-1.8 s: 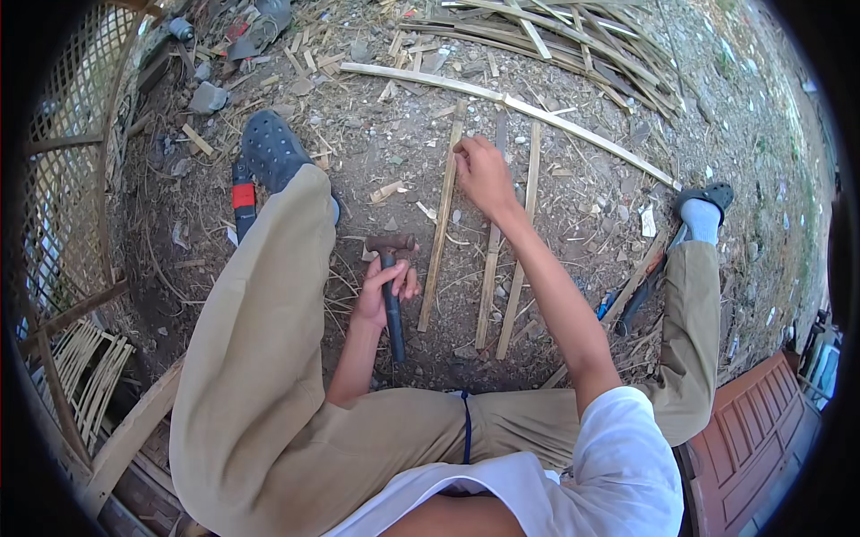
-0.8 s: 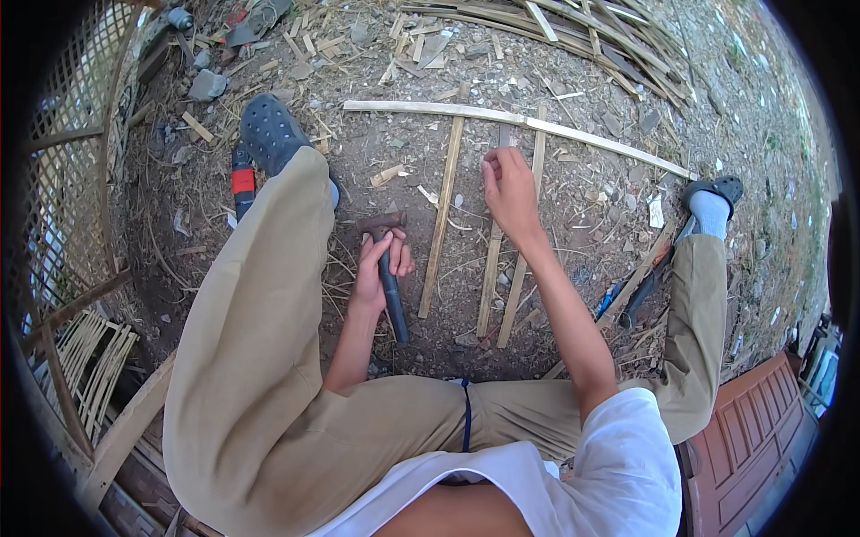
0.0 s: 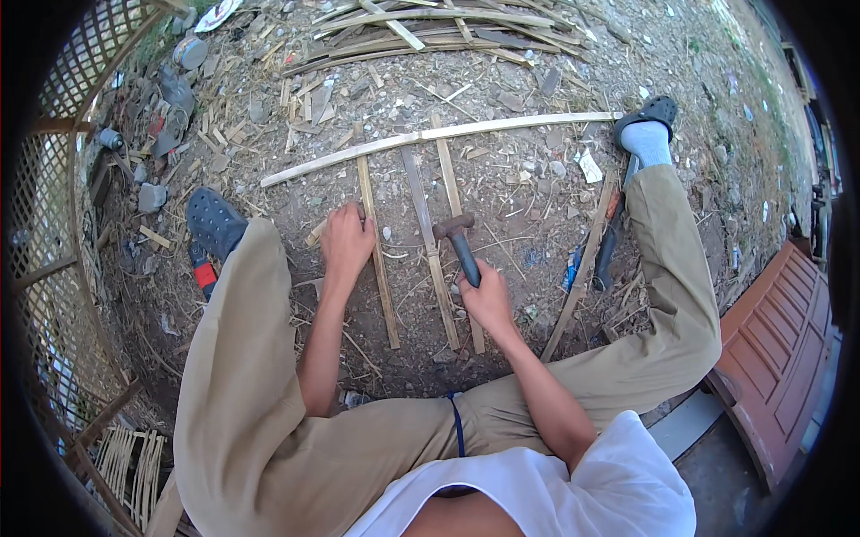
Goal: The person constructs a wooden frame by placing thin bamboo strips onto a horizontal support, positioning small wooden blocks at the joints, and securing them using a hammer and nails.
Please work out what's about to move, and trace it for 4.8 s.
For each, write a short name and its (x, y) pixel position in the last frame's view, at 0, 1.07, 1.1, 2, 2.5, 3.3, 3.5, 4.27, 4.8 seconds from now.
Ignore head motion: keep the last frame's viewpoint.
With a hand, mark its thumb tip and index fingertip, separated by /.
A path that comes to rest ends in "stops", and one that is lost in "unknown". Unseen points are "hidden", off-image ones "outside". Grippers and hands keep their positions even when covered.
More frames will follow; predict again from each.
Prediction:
hammer with dark handle: (465, 258) (502, 226) (497, 227) (434, 227) (426, 214) (411, 198) (387, 185) (372, 193) (391, 215)
yellowish bamboo slat: (376, 248) (413, 270) (418, 262) (423, 240) (423, 240) (423, 240) (423, 240) (389, 232) (402, 247)
left hand: (370, 220)/(358, 220) (408, 273)/(412, 257) (415, 264)/(420, 251) (321, 292)/(326, 282) (241, 408)/(239, 401) (320, 166)/(323, 151) (323, 172)/(325, 157) (352, 188)/(353, 177) (357, 199)/(356, 179)
right hand: (464, 275)/(467, 274) (482, 230)/(485, 239) (481, 231)/(481, 242) (428, 237)/(433, 239) (421, 225)/(429, 224) (407, 211)/(417, 209) (385, 200)/(397, 196) (376, 211)/(379, 200) (390, 233)/(399, 226)

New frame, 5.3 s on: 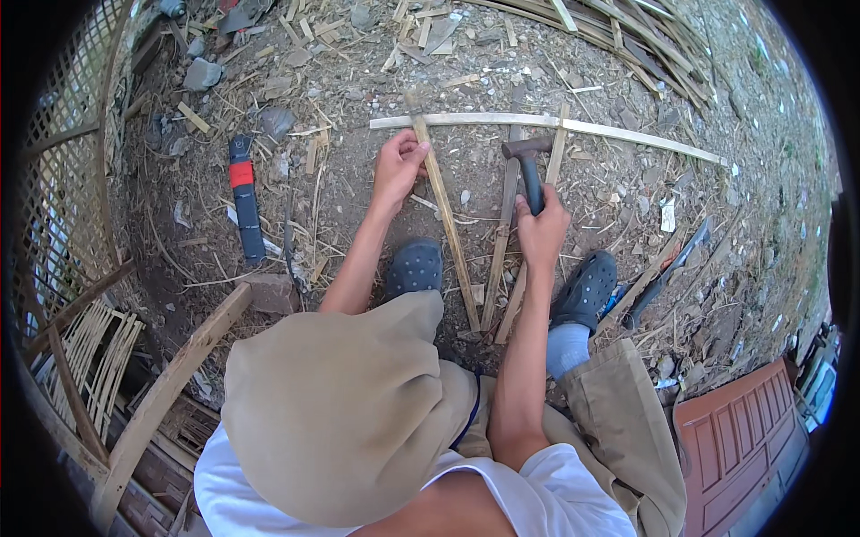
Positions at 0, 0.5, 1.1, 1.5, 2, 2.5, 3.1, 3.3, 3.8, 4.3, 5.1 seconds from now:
hammer with dark handle: (531, 181) (586, 210) stops
long pale bamboo strip: (558, 122) (559, 122) (543, 119) (525, 111) stops
yellowish bamboo slat: (446, 215) (445, 212) (449, 205) (443, 201) (447, 203) (449, 201) stops
left hand: (426, 143)/(429, 141) (420, 144)/(394, 132) (434, 135)/(416, 124) (430, 135)/(416, 122) (433, 132)/(427, 124) (434, 132)/(431, 128) stops
right hand: (522, 199)/(535, 192) (545, 139)/(552, 121) (506, 120)/(497, 110) (494, 107)/(492, 94) (560, 145)/(567, 122) (556, 150)/(567, 123) stops

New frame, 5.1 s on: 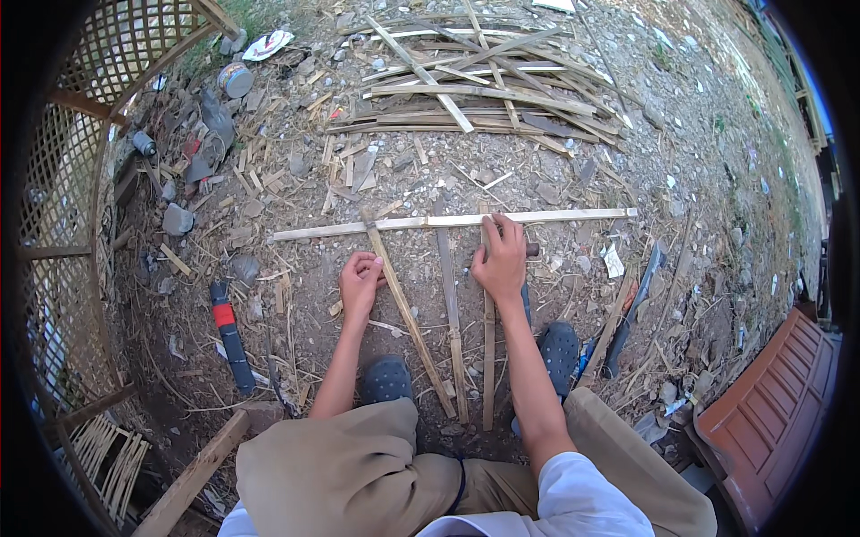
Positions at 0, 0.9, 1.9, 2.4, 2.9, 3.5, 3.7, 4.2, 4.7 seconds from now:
tan bamboo slat: hidden hidden hidden hidden (540, 100) (611, 119) (707, 164) (659, 175) (511, 295)
right hand: (486, 249)/(488, 219) (485, 248)/(487, 219) (485, 248)/(486, 217) (487, 248)/(487, 218) (601, 138)/(601, 124) (699, 156)/(697, 152) (774, 196)/(771, 191) (711, 302)/(704, 314) (571, 398)/(564, 396)

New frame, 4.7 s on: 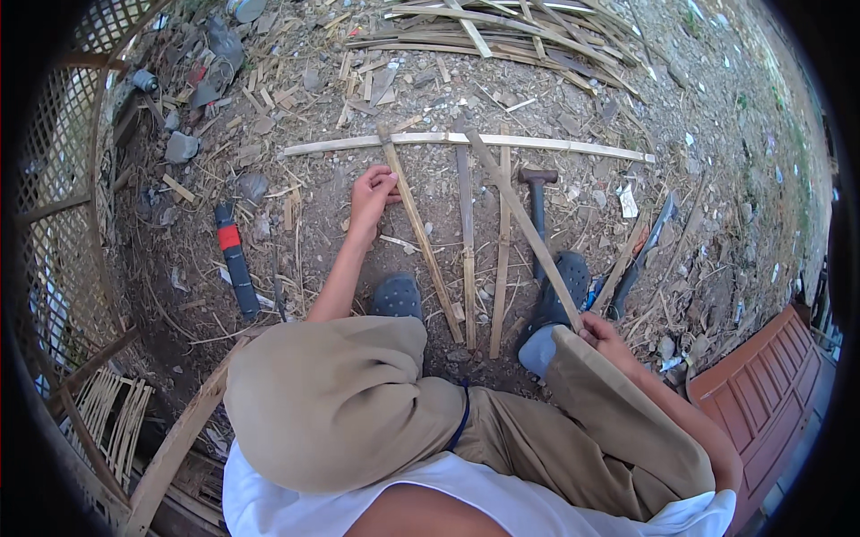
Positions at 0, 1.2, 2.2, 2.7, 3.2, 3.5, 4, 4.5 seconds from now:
long pale bamboo strip: (468, 138) (468, 138) (507, 142) (516, 145) (517, 144) (519, 144) (529, 138) (542, 110)
yellowish bamboo slat: (421, 235) (405, 241) (404, 239) (410, 250) (411, 249) (410, 244) (417, 233) (424, 200)
tan bamboo slat: (524, 222) (429, 242) (497, 229) (438, 253) (430, 248) (428, 243) (438, 233) (449, 200)
left hand: (394, 174)/(394, 173) (384, 188)/(375, 186) (370, 170)/(358, 173) (387, 182)/(389, 192) (398, 180)/(394, 185) (390, 158)/(376, 158) (405, 142)/(389, 135) (423, 102)/(395, 93)
right hand: (577, 333)/(569, 330) (426, 201)/(434, 182) (493, 147)/(507, 124) (409, 175)/(412, 169) (423, 165)/(430, 157) (433, 157)/(444, 141) (432, 142)/(444, 128) (447, 102)/(458, 89)

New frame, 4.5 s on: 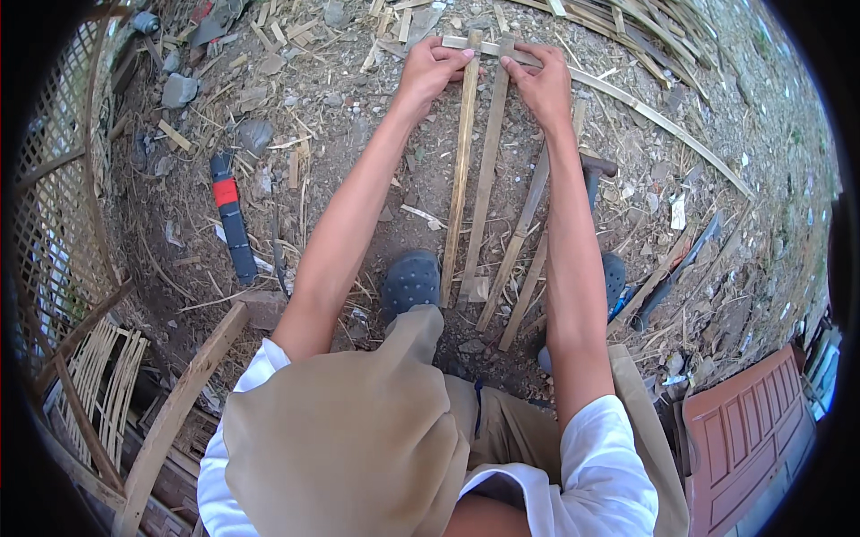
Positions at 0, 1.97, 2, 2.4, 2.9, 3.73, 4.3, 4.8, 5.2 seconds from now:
long pale bamboo strip: (611, 90) (631, 95) (628, 94) stops
tan bamboo slat: (486, 168) (480, 171) (480, 171) (484, 159) (497, 174) (493, 181) (496, 177) (606, 162) (594, 146)
left hand: (474, 53)/(438, 38) (469, 54)/(470, 55) (469, 56)/(470, 57) (481, 53)/(475, 41) (484, 54)/(484, 49) stops
right hand: (502, 57)/(516, 45) (582, 209)/(578, 195) (553, 220)/(549, 211) (475, 104)/(503, 93) (504, 140)/(515, 126) (500, 147)/(514, 109) (496, 130)/(509, 112) (663, 171)/(665, 173) (525, 137)/(520, 112)

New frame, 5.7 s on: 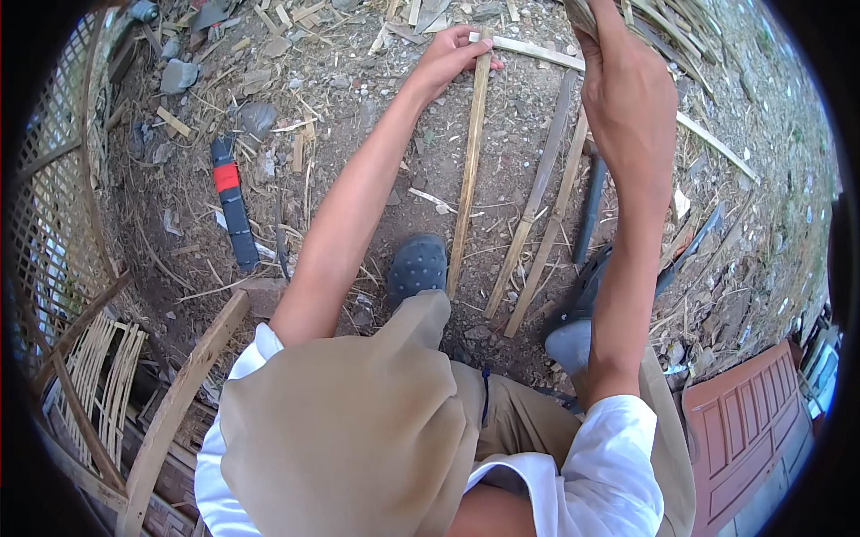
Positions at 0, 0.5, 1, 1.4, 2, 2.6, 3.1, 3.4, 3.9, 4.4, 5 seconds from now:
long pale bamboo strip: (679, 117) (634, 86) (630, 86) (629, 84) (630, 85) (630, 85) (631, 85) (631, 83) (632, 86) (632, 87) (639, 99)
tan bamboo slat: (580, 16) (515, 161) (493, 167) (491, 168) (491, 167) (491, 165) (490, 166) (490, 165) (498, 171) (494, 171) (495, 182)
left hand: (491, 42)/(490, 39) (493, 40)/(491, 33) (488, 39)/(487, 32) (488, 39)/(486, 32) (487, 40)/(487, 33) (483, 42)/(486, 32) (485, 41)/(476, 29) (484, 39)/(479, 31) (485, 40)/(489, 36) (488, 36)/(488, 38) (495, 52)/(493, 62)
right hand: (585, 39)/(577, 11) (507, 46)/(521, 31) (502, 63)/(513, 52) (496, 66)/(509, 57) (491, 64)/(508, 56) (491, 63)/(507, 56) (492, 70)/(506, 63) (495, 72)/(506, 65) (516, 79)/(509, 71) (495, 75)/(507, 68) (500, 91)/(513, 83)

